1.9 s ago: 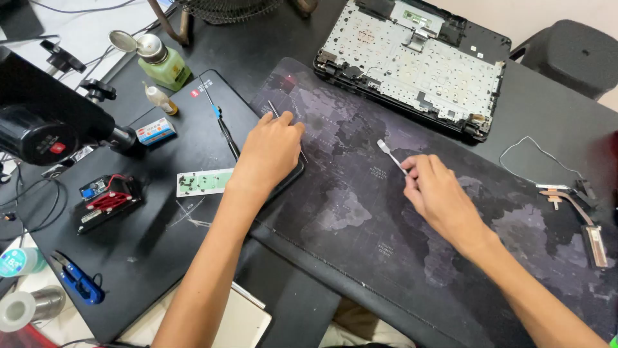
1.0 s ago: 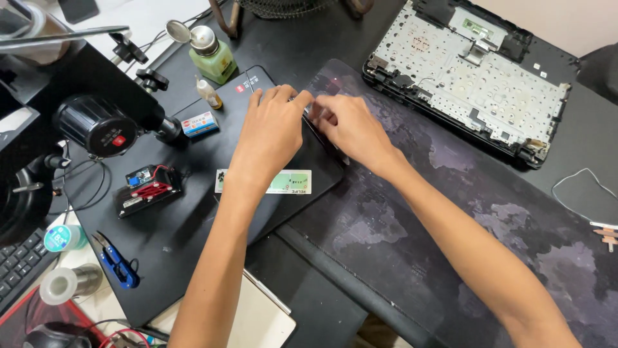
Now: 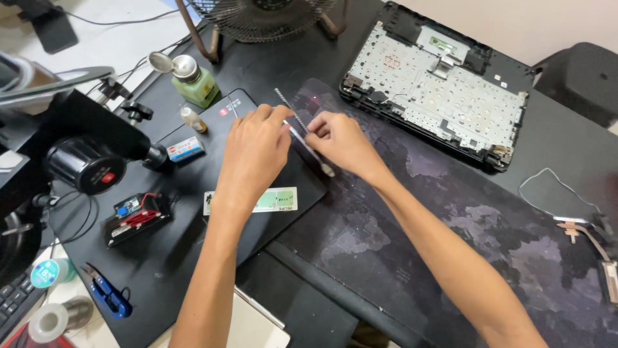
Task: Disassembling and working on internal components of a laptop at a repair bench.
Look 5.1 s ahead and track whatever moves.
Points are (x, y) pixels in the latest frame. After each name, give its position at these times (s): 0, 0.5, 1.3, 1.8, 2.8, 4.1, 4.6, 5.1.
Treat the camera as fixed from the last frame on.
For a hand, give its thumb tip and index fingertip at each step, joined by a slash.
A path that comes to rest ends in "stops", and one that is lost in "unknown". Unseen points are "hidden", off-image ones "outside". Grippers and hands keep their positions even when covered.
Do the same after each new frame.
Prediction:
metal tweezers: (293, 111) (494, 199) (546, 229) stops
laptop palmrest with metal keyboard plate: (436, 85) (436, 85) (440, 82) (443, 82) (482, 158) (424, 271) (432, 274) (432, 274)
black and blue screwdriver: (235, 111) (235, 111) (235, 111) (235, 111) (235, 111) (235, 111) (235, 111) (241, 150)
left hand: (286, 128)/(288, 117) (367, 166)/(369, 156) (359, 98)/(338, 86) (367, 103)/(345, 97) (403, 113)/(383, 68) (510, 229)/(517, 210) (346, 159)/(349, 147) (233, 131)/(238, 119)
right hand: (307, 140)/(311, 135) (499, 222)/(511, 212) (544, 80)/(541, 73) (530, 77)/(544, 73) outside/(598, 207) (387, 342)/outside (440, 326)/(443, 335) (251, 179)/(269, 164)

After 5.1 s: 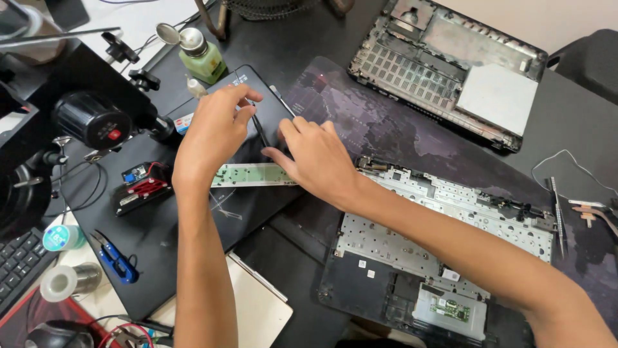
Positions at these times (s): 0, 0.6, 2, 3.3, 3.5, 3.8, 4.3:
black and blue screwdriver: (258, 126) (353, 100) (342, 163) (356, 181) stops
green and white magnetic screw strip: (253, 175) (268, 172) (256, 159) (270, 159) stops
left hand: (250, 108)/(255, 96) (277, 164)/(261, 144) (230, 139)/(215, 137) (238, 154)/(226, 149) (233, 153)/(224, 149) (234, 154)/(228, 151) (233, 169)/(228, 154)
right hand: (267, 156)/(284, 142) (359, 104)/(366, 99) (308, 181)/(281, 156) (319, 199)/(288, 159) stops

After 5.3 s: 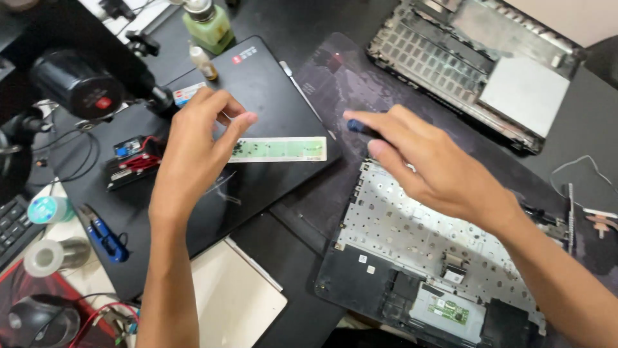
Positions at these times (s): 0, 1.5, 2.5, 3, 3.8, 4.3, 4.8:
black and blue screwdriver: (386, 138) (462, 121) (460, 125) (460, 135) (450, 125) (460, 110) (527, 94)
left hand: (254, 116)/(238, 117) (416, 145)/(425, 138) (444, 151)/(443, 128) (450, 169)/(439, 146) (436, 151)/(431, 119) (416, 143)/(417, 115) (385, 173)/(388, 160)
right hand: (372, 150)/(352, 115) (463, 124)/(519, 90) (454, 141)/(494, 112) (454, 145)/(494, 118) (436, 152)/(473, 114) (472, 111)/(519, 64) (595, 74)/(588, 71)

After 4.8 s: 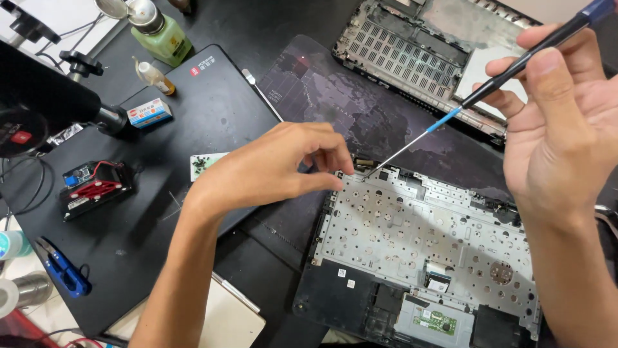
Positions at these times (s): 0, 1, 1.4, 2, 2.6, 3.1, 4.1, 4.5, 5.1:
black and blue screwdriver: (483, 93) (457, 109) (406, 122) (390, 133) (379, 133) (384, 126) (373, 125) (359, 110) (329, 99)
left hand: (341, 188)/(345, 172) (212, 152)/(211, 146) (251, 161)/(228, 156) (339, 150)/(352, 137) (390, 158)/(377, 142) (384, 156)/(389, 114) (325, 159)/(330, 144) (288, 172)/(295, 167) (256, 172)/(254, 165)
right hand: (547, 71)/(540, 67) (506, 104)/(489, 95) (432, 104)/(476, 69) (396, 128)/(450, 102) (383, 133)/(417, 102) (392, 126)/(419, 96) (377, 131)/(405, 96) (384, 111)/(437, 62) (350, 90)/(403, 40)

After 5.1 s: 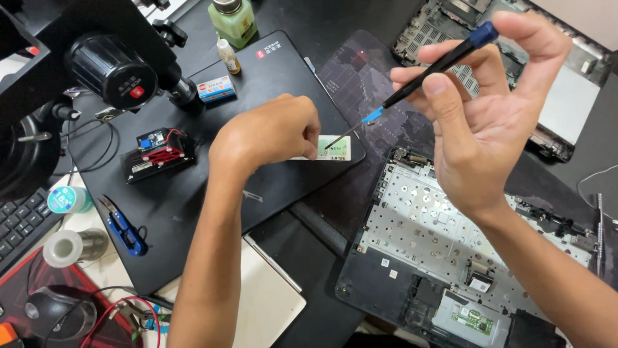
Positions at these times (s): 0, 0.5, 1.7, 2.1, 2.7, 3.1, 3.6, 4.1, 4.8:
black and blue screwdriver: (410, 88) (517, 137) outside outside outside outside outside outside outside
left hand: (311, 154)/(309, 148) (303, 148)/(281, 141) outside outside outside outside outside outside outside
right hand: (434, 81)/(499, 38) (562, 138)/(569, 125) outside outside outside outside outside outside outside

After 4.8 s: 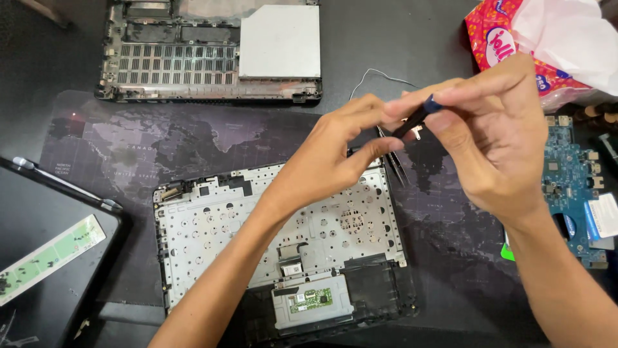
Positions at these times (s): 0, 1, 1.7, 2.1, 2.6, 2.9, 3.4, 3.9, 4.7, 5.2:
black and blue screwdriver: (406, 127) (406, 125) (312, 164) (247, 175) (299, 158) (335, 147) (407, 124) (419, 115) (419, 131) (411, 130)
left hand: (405, 152)/(404, 129) (340, 168)/(340, 171) (12, 271)/(20, 260) outside outside outside (322, 167)/(321, 162) (373, 139)/(377, 132) (394, 148)/(404, 128) (419, 151)/(388, 126)
right hand: (432, 119)/(448, 97) (434, 110)/(487, 76) (348, 150)/(335, 138) (279, 160)/(273, 152) unknown

